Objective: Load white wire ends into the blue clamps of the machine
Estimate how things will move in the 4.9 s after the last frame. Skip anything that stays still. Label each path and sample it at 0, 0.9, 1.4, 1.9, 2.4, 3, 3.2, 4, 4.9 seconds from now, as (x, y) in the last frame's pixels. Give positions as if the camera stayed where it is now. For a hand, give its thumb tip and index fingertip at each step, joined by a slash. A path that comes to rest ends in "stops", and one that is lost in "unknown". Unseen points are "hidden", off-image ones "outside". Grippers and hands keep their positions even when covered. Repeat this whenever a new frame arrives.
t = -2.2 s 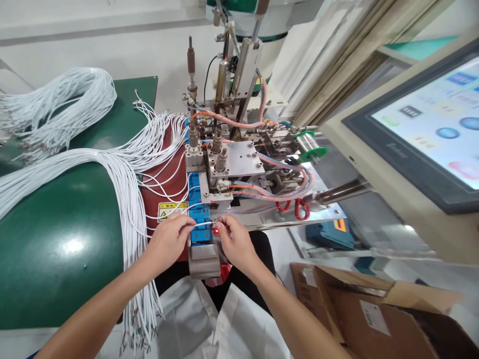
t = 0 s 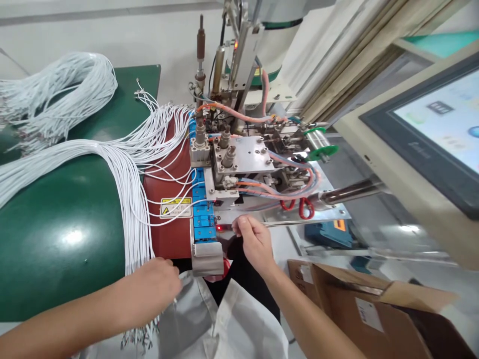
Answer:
white wire: hidden (203, 230) (201, 229) (198, 231) (196, 230) (199, 227) (202, 223) (199, 221) (194, 203)
right hand: (240, 216)/(235, 233) (223, 225)/(219, 228) (218, 223)/(217, 228) (218, 226)/(216, 231) (216, 226)/(215, 234) (219, 224)/(218, 228) (223, 220)/(220, 225) (217, 213)/(220, 225) (242, 213)/(238, 229)

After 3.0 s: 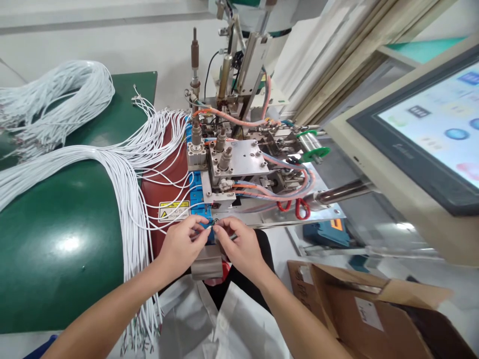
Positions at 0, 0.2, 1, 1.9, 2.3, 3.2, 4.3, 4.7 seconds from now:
white wire: (198, 230) (200, 227) (197, 224) (191, 206) stops
white wire: hidden hidden hidden hidden (219, 237) (208, 238) (200, 235) (198, 234)
left hand: (206, 230)/(208, 225) (200, 228)/(204, 228) (195, 225)/(199, 228) unknown
right hand: (217, 227)/(216, 231) (221, 223)/(218, 228) (215, 216)/(218, 228) (239, 215)/(235, 232) (245, 228)/(226, 231) (227, 227)/(225, 234) (222, 229)/(220, 234) (220, 226)/(222, 234)

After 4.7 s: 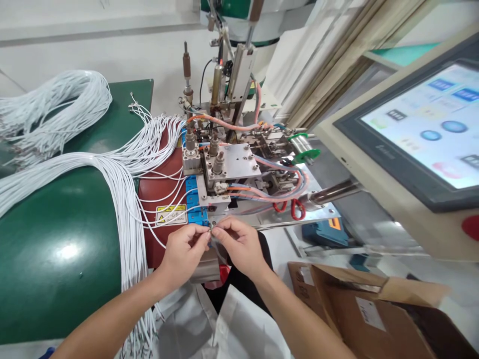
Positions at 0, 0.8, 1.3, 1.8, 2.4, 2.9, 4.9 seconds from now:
white wire: (195, 237) (194, 238) (194, 236) (195, 236) (197, 230) (194, 228) (188, 211)
left hand: (208, 234)/(211, 236) (204, 237)/(210, 240) (206, 234)/(205, 236) (208, 234)/(209, 234) (192, 229)/(198, 231) (190, 227)/(197, 230) (185, 285)/(187, 299)
right hand: (215, 229)/(217, 237) (214, 231)/(215, 238) (211, 231)/(212, 239) (214, 229)/(213, 234) (217, 226)/(214, 231) (214, 222)/(215, 231) (239, 222)/(237, 240)

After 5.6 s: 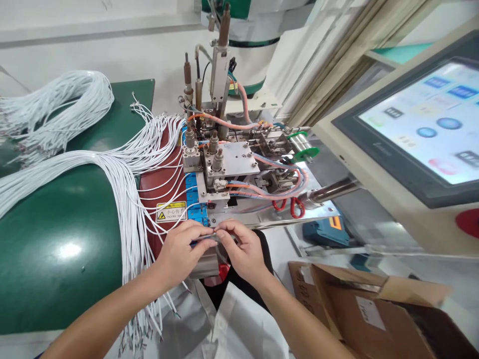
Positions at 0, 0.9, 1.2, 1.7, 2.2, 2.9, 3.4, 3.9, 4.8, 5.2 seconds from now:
white wire: (201, 237) (193, 234) (191, 233) (193, 244) (195, 235) (193, 234) (193, 233) (192, 233) (194, 232) (197, 226)
left hand: (211, 238)/(214, 234) (204, 229)/(206, 232) (204, 228)/(206, 231) (202, 247)/(205, 259) (206, 233)/(207, 236) (202, 230)/(206, 232) (204, 232)/(207, 232) (202, 229)/(205, 231) (202, 228)/(207, 229) (192, 227)/(200, 228)
right hand: (219, 231)/(216, 236) (210, 229)/(209, 233) (211, 228)/(208, 231) (212, 245)/(212, 253) (211, 231)/(212, 228) (213, 227)/(213, 237) (212, 227)/(212, 230) (210, 227)/(209, 231) (213, 227)/(211, 233) (215, 222)/(213, 229)

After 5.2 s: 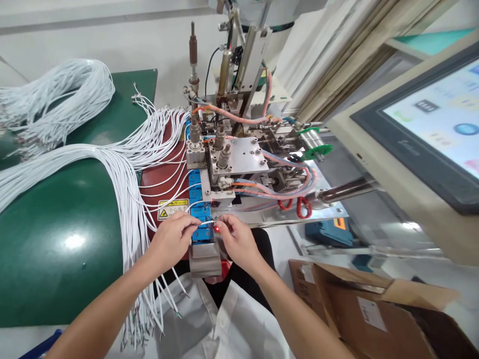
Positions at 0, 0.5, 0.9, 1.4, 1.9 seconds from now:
white wire: (200, 224) (197, 222) (197, 222) (197, 222) (192, 209)
left hand: (194, 225)/(202, 227) (192, 221)/(199, 223) (190, 221)/(197, 224) (190, 222)/(196, 226) (187, 215)/(194, 210)
right hand: (219, 221)/(217, 228) (218, 220)/(218, 228) (218, 221)/(217, 227) (216, 213)/(221, 228) (233, 207)/(231, 221)

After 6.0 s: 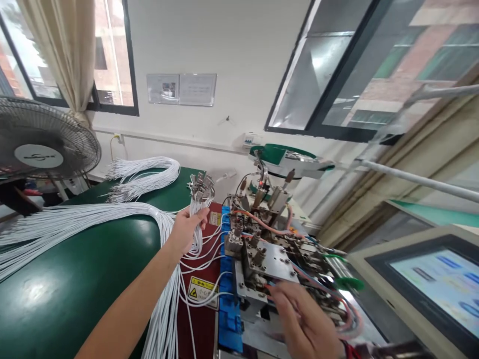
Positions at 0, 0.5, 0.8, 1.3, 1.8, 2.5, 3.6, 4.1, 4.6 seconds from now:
bunch of white cables with metal plugs: (196, 213) (200, 230) (205, 229) (207, 227) (207, 227) (207, 227) (211, 225) (217, 214) (213, 219)
left hand: (208, 209)/(205, 216) (213, 227)/(214, 231) (218, 229)/(216, 234) (220, 228)/(215, 235) (219, 228)/(215, 234) (221, 228)/(214, 237) (226, 222)/(221, 225) (234, 207)/(226, 212) (231, 214)/(221, 222)
right hand: (267, 286)/(260, 280) (229, 219)/(227, 231) (225, 223)/(220, 230) (227, 221)/(225, 228) (227, 221)/(223, 226) (229, 222)/(224, 224) unknown

